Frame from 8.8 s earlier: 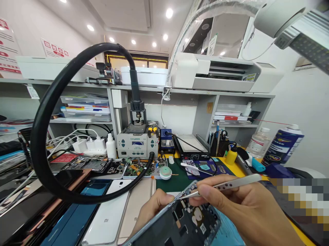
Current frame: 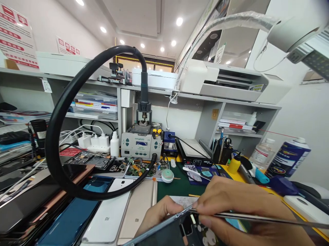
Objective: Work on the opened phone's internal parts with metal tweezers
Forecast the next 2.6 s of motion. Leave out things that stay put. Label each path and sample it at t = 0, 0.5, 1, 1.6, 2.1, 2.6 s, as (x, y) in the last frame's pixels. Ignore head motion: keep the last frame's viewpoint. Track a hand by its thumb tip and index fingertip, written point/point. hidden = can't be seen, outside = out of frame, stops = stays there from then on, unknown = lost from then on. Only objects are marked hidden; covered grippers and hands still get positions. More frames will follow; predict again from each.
opened phone frame: hidden (169, 235) (163, 237) (163, 237) (160, 236) (161, 235)
metal tweezers: (257, 219) (254, 228) (249, 234) (250, 235) (248, 232) (247, 232)
right hand: (203, 216)/(198, 220) (208, 233)/(197, 234) (213, 242)/(197, 239) (212, 245)/(194, 244) (211, 242)/(195, 244) (211, 242)/outside

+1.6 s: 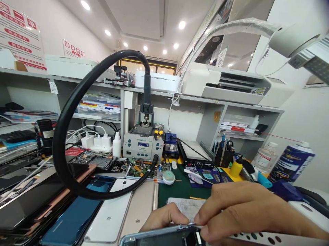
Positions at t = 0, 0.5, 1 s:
left hand: (184, 236)/(188, 228) (183, 232)/(187, 228) (184, 229)/(187, 227)

